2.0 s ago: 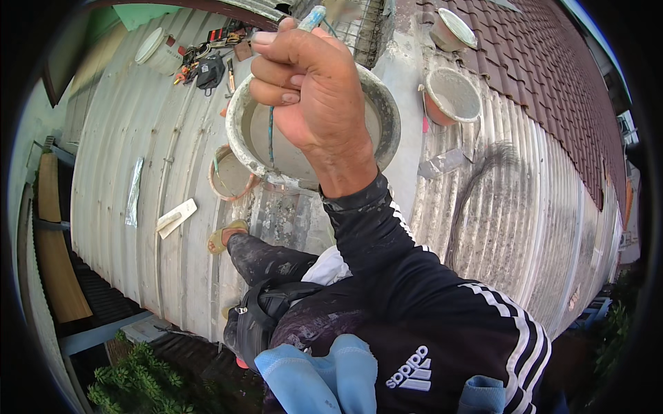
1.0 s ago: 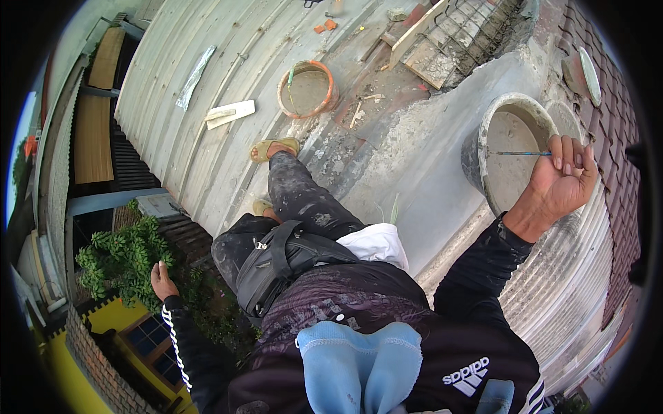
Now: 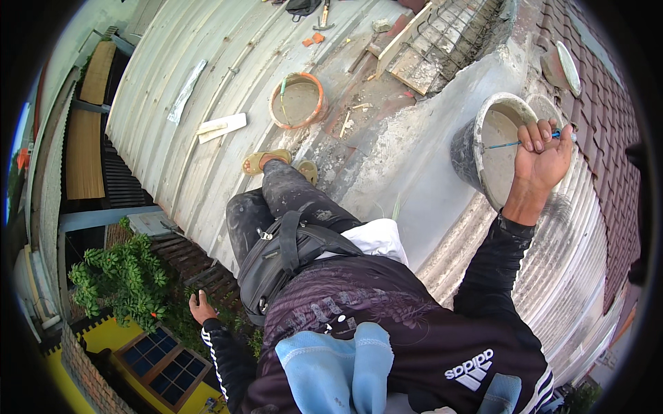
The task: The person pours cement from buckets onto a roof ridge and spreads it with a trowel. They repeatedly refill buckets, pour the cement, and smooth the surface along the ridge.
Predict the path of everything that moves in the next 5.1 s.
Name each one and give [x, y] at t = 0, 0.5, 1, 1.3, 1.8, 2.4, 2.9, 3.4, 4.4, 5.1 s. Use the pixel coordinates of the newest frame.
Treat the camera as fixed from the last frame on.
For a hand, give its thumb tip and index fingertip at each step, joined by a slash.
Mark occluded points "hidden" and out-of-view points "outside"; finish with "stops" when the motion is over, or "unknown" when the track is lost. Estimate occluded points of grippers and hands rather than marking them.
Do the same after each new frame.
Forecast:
black bucket with blue handle: [494, 151] [494, 149] [497, 129] [492, 115] [498, 127] [518, 128] [538, 129] [593, 77] hidden hidden
orange bucket with green-grip handle: [297, 101] [297, 101] [297, 101] [297, 101] [298, 107] [293, 100] [307, 64] [343, 9] outside outside
left hand: [199, 289]/[193, 292] [192, 238]/[183, 234] [262, 118]/[255, 119] [290, 94]/[280, 103] [286, 104]/[285, 112] [280, 77]/[275, 79] [291, 17]/[281, 17] outside unknown
right hand: [568, 127]/[553, 123] [571, 124]/[547, 114] [568, 141]/[545, 119] [567, 138]/[544, 119] [564, 150]/[559, 146] [576, 170]/[569, 170] [573, 168]/[570, 175] [613, 99]/[617, 107] unknown

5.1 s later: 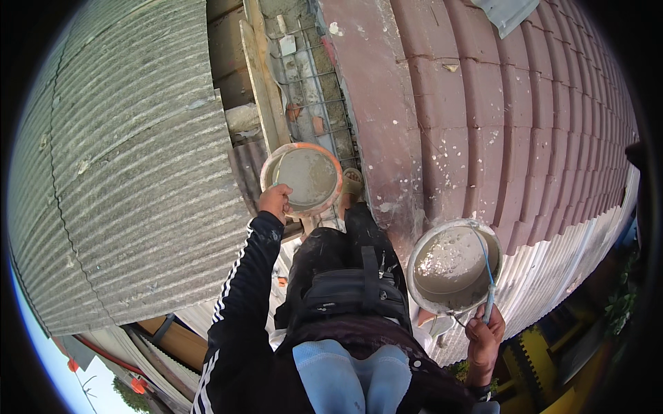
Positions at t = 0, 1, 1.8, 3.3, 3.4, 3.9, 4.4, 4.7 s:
black bucket with blue handle: [454, 266] [351, 142] [263, 65] [290, 56] [289, 55] [294, 33] [298, 49] [300, 53]
orange bucket with green-grip handle: [301, 179] [322, 123] [326, 137] stops
left hand: [289, 187]/[285, 192] [324, 122]/[319, 123] [249, 103]/[257, 101] [280, 71]/[282, 74] [281, 68]/[284, 72] [279, 40]/[274, 40] [278, 63]/[278, 65] [277, 66]/[290, 71]
right hand: [473, 322]/[481, 317] [383, 228]/[402, 208] [243, 60]/[246, 52] [300, 45]/[307, 42] [298, 40]/[305, 38] [313, 20]/[322, 20] [317, 45]/[324, 45] [319, 51]/[327, 52]

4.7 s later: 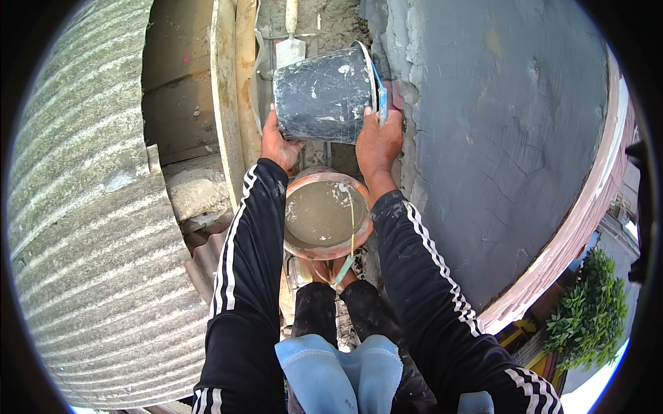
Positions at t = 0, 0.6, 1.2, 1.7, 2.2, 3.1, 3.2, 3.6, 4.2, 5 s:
black bucket with blue handle: [324, 95] [330, 36] [320, 21] [241, 78] hidden hidden hidden hidden hidden hidden
wooden-handled trowel: [291, 38] [291, 38] [291, 38] [291, 38] [291, 38] [291, 38] [291, 38] [291, 38] [291, 38] [302, 28]
left hand: [270, 106]/[289, 112] [269, 39]/[277, 42] outside [212, 146]/[242, 122] [181, 194]/[228, 160] [220, 251]/[252, 244] [223, 251]/[254, 244] [244, 251]/[271, 247] [300, 124]/[305, 124] [331, 37]/[311, 32]
right hand: [370, 113]/[381, 118] [389, 55]/[397, 63] [395, 10]/[399, 11] [185, 77]/[240, 93] unknown

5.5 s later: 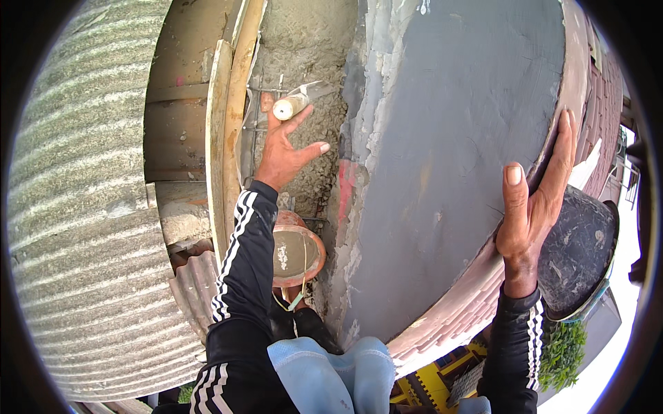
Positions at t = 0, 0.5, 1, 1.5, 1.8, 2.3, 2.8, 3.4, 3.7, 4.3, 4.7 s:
orange bucket with green-grip handle: [295, 252] [295, 252] [295, 252] [295, 252] [284, 258] [288, 249] [278, 180] [269, 179] [260, 156] [278, 144] [288, 148]
wooden-handled trowel: [295, 99] [407, 346] [554, 226] [540, 239] stops
left hand: [327, 148]/[311, 110] [379, 350]/[408, 311] [341, 369]/[349, 353] [269, 340]/[257, 323] [256, 305]/[257, 297] [238, 266]/[248, 263] [292, 220]/[291, 215] [290, 215]/[288, 214] [304, 175]/[304, 175] [299, 185]/[297, 170] [277, 187]/[276, 180]
right hand: [509, 172]/[562, 120] [476, 343]/[452, 304] [519, 262]/[513, 249] [485, 302]/[453, 284] [289, 303]/[292, 295] [279, 296]/[285, 295] [298, 209]/[307, 198] [281, 197]/[292, 189] [290, 145]/[301, 145] [298, 155]/[300, 146] [301, 154]/[306, 149]

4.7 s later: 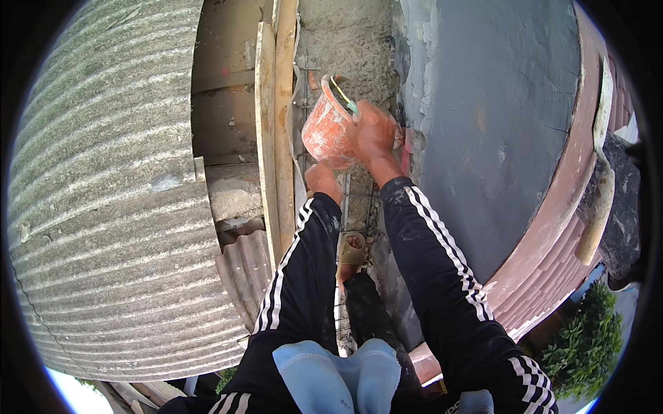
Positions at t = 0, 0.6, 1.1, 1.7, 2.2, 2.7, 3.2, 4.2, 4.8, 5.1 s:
orange bucket with green-grip handle: [340, 124] [343, 88] [356, 80] [353, 46] [344, 69] [342, 136] [299, 178] [239, 218] [240, 231] [239, 230]
wooden-handled trowel: [601, 157] [601, 157] [601, 157] [601, 157] [601, 157] [601, 157] [601, 157] [348, 157] [366, 69] [368, 66]
left hand: [331, 160]/[330, 155] [335, 112]/[325, 109] [309, 95]/[309, 96] [283, 46]/[277, 43] [281, 68]/[278, 69] [236, 173]/[260, 170] [245, 260]/[232, 219] [192, 263]/[182, 232] [191, 273]/[186, 254] [191, 270]/[183, 253]
right hand: [354, 120]/[359, 115] [371, 61]/[380, 66] [392, 46]/[401, 52] [405, 27]/[412, 34] [396, 54]/[400, 63] [353, 185]/[368, 189] [274, 314]/[264, 292] [346, 179]/[348, 187] [359, 71]/[355, 80] [362, 69]/[361, 81]

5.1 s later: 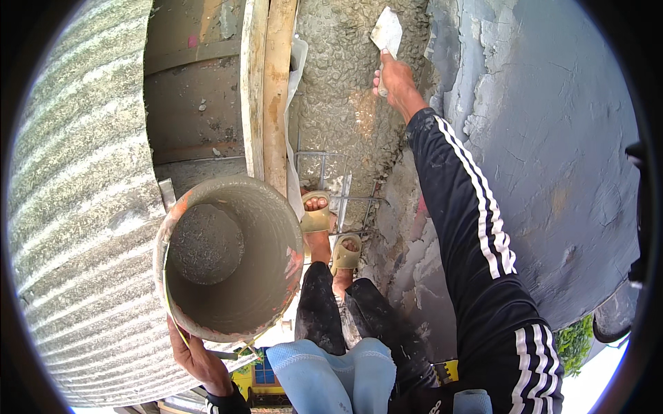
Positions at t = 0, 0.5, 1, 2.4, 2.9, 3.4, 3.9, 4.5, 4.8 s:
wooden-handled trowel: [386, 47] [346, 37] [327, 35] [376, 13] outside [404, 6] [331, 29] [345, 39] [406, 14]
left hand: [189, 331]/[172, 309] [185, 327]/[169, 307] [184, 329]/[171, 308] [183, 326]/[166, 303] [184, 329]/[165, 307] [183, 328]/[164, 305] stops
right hand: [383, 52]/[376, 65] [344, 51]/[344, 64] [319, 52]/[326, 67] [366, 24]/[371, 37] [381, 2]/[372, 10] [395, 13]/[386, 20] [325, 49]/[340, 59] [346, 56]/[363, 59] [382, 28]/[397, 34]

